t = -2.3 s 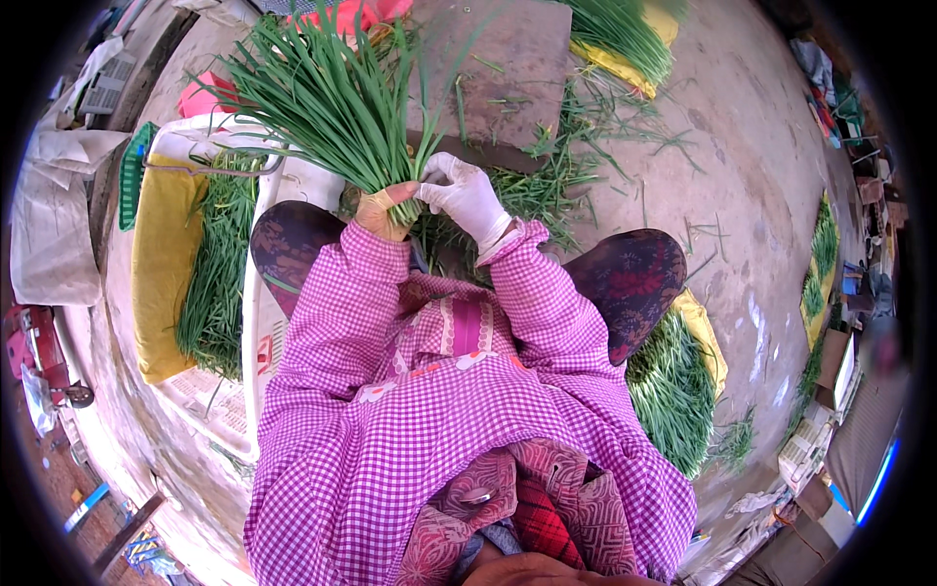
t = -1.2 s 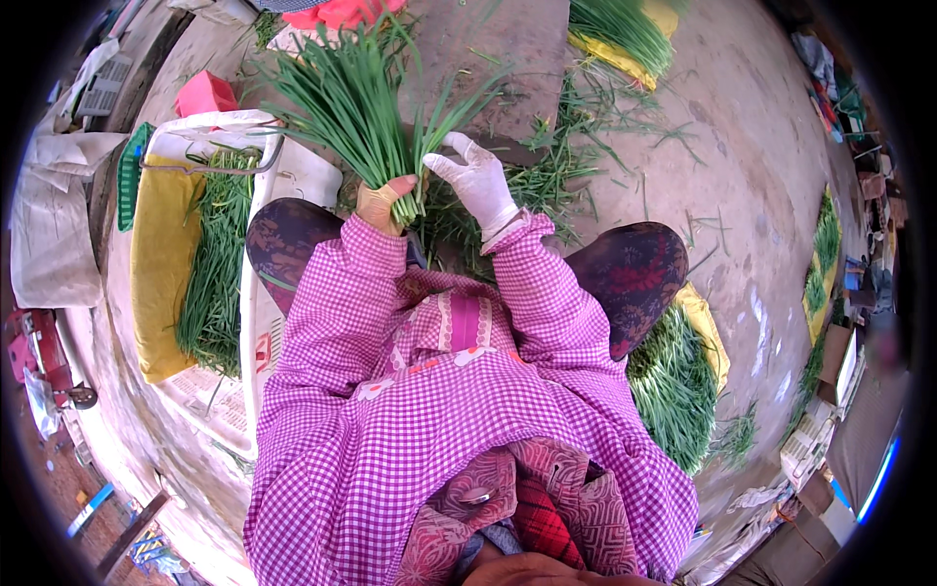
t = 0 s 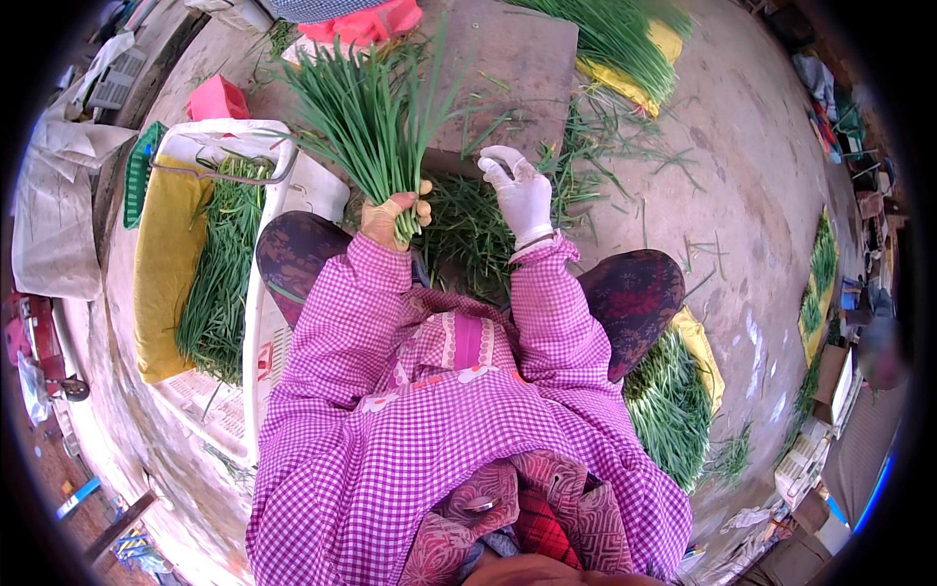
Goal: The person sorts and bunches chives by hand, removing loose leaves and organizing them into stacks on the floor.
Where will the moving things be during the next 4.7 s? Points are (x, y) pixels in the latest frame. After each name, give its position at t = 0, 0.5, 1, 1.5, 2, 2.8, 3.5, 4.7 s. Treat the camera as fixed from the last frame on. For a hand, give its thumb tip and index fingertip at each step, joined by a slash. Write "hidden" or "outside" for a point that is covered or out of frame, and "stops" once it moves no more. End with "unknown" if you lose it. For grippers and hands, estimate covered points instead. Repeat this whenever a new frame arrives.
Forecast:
bunch of green chives: (375, 132) (407, 131) (404, 132) (421, 123) (453, 143) (413, 143) (410, 174) (383, 174)
left hand: (408, 195)/(410, 174) (436, 214)/(432, 197) (434, 219)/(430, 191) (444, 220)/(432, 186) (431, 231)/(408, 203) (426, 226)/(410, 209) (398, 284)/(400, 248) (374, 286)/(389, 264)
right hand: (487, 164)/(486, 158) (450, 181)/(448, 166) (433, 204)/(433, 184) (440, 198)/(444, 198) (476, 160)/(475, 155) (563, 147)/(569, 130) (517, 160)/(515, 164) (486, 166)/(482, 157)

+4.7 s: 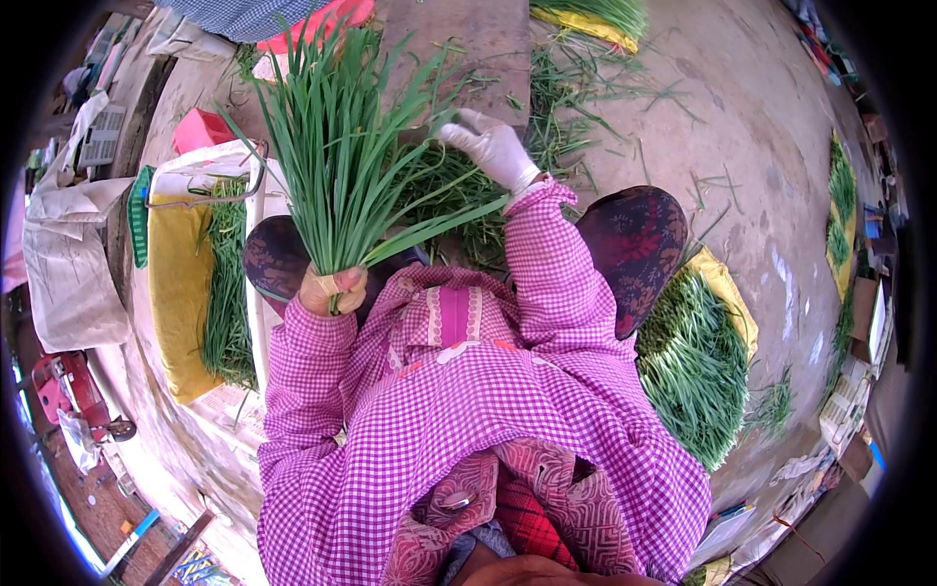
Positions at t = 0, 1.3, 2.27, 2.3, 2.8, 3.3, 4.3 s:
bunch of green chives: (340, 164) (345, 165) (322, 165) (322, 166) (354, 167) (362, 172) (357, 163)
left hand: (352, 273)/(364, 249) (358, 279)/(360, 250) (353, 263)/(350, 248) (353, 263)/(350, 248) (371, 271)/(366, 243) (374, 283)/(378, 254) (373, 270)/(366, 240)
right hand: (443, 132)/(441, 124) (477, 111)/(469, 109) (442, 123)/(437, 121) (454, 114)/(448, 115) (468, 95)/(465, 89) (402, 168)/(400, 139) (438, 129)/(434, 107)

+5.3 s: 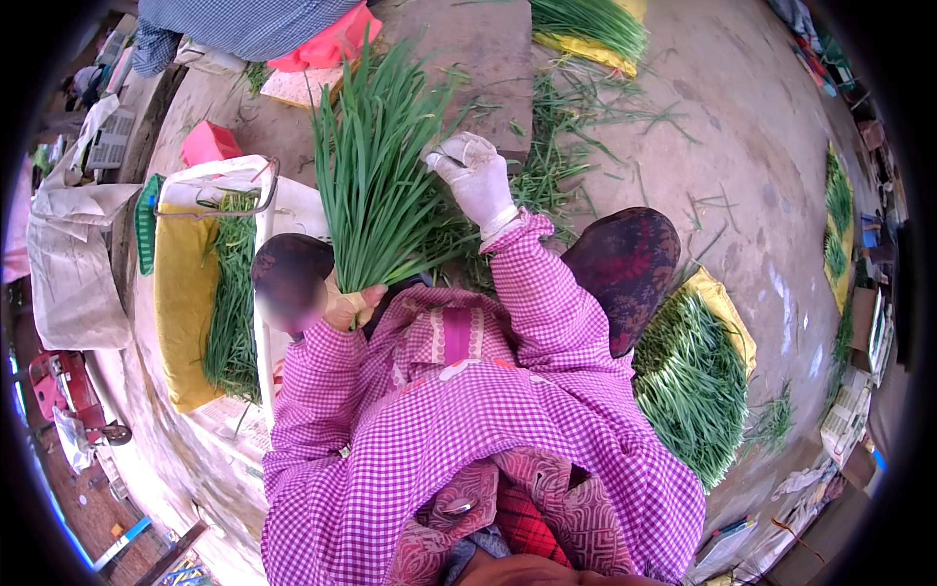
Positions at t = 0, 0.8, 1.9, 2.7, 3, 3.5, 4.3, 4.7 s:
bunch of green chives: (378, 183) (394, 189) (382, 186) (323, 178) (315, 183) (335, 209) (309, 197) (313, 203)
left hand: (383, 291)/(376, 261) (388, 297)/(378, 260) (317, 285)/(303, 258) (245, 271)/(238, 234) (237, 272)/(230, 234) (248, 271)/(254, 232) (234, 271)/(220, 236) (233, 274)/(223, 241)
right hand: (430, 162)/(437, 154) (503, 117)/(496, 126) (448, 157)/(450, 151) (424, 207)/(428, 185) (422, 174)/(418, 182) (398, 187)/(411, 172) (390, 226)/(393, 206) (479, 125)/(472, 117)

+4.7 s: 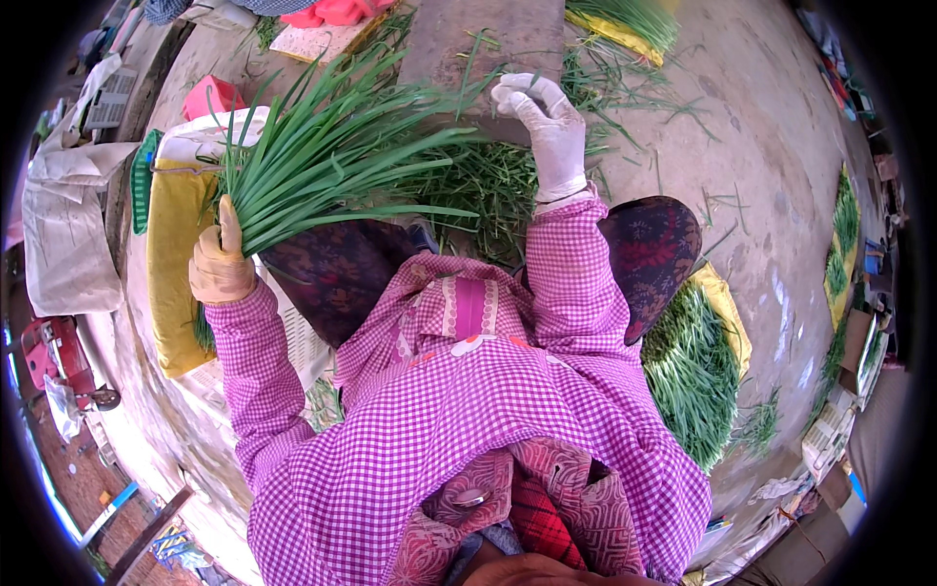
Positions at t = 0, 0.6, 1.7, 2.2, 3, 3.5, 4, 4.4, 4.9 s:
bunch of green chives: (325, 158) (363, 179) (339, 180) (315, 168) (696, 146) (696, 419) hidden hidden hidden
left hand: (232, 231)/(224, 194) (256, 214)/(268, 191) (233, 231)/(239, 196) (220, 232)/(213, 195) (514, 177)/(533, 100) (676, 318)/(697, 301) (591, 175)/(611, 160) (540, 120)/(565, 109) (509, 121)/(529, 108)
right hand: (516, 92)/(509, 82) (459, 119)/(462, 122) (551, 91)/(542, 78) (506, 114)/(493, 118) (602, 200)/(601, 149) (686, 420)/(700, 404) (637, 387)/(671, 376) (668, 391)/(666, 390) (654, 356)/(651, 359)

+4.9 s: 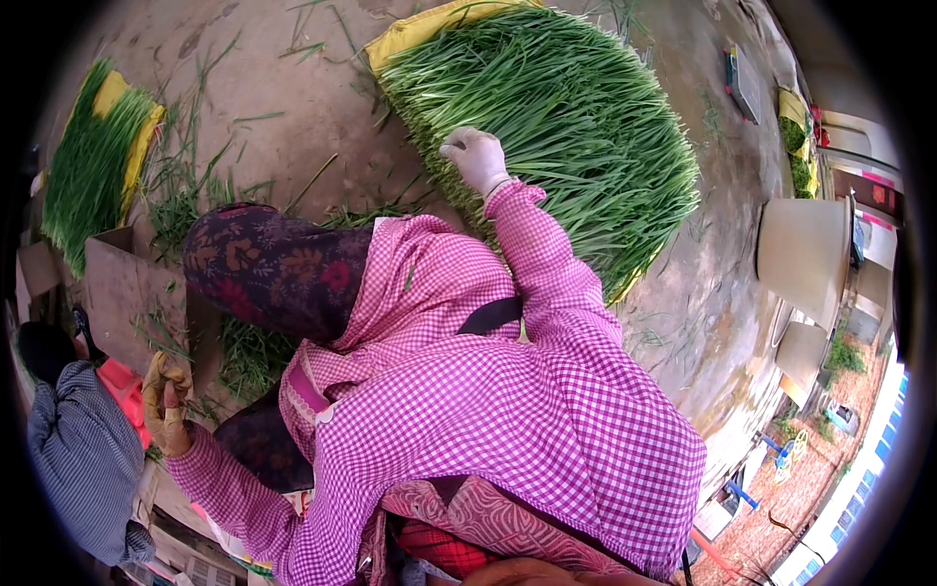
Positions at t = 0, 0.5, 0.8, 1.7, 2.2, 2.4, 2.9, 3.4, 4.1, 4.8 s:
left hand: (168, 385)/(159, 355) (167, 405)/(156, 380) (169, 405)/(160, 380) (173, 407)/(163, 380) (180, 405)/(170, 380) (181, 407)/(172, 384) (190, 417)/(179, 393) (219, 523)/(206, 517) (364, 529)/(351, 531) (234, 507)/(217, 472)
right hand: (440, 149)/(446, 150) (575, 83)/(576, 85) (574, 99)/(584, 106) (581, 103)/(575, 108) (570, 93)/(577, 92) (576, 88)/(575, 93) (580, 89)/(565, 79) (526, 40)/(534, 33) (195, 342)/(164, 328) (271, 188)/(288, 174)

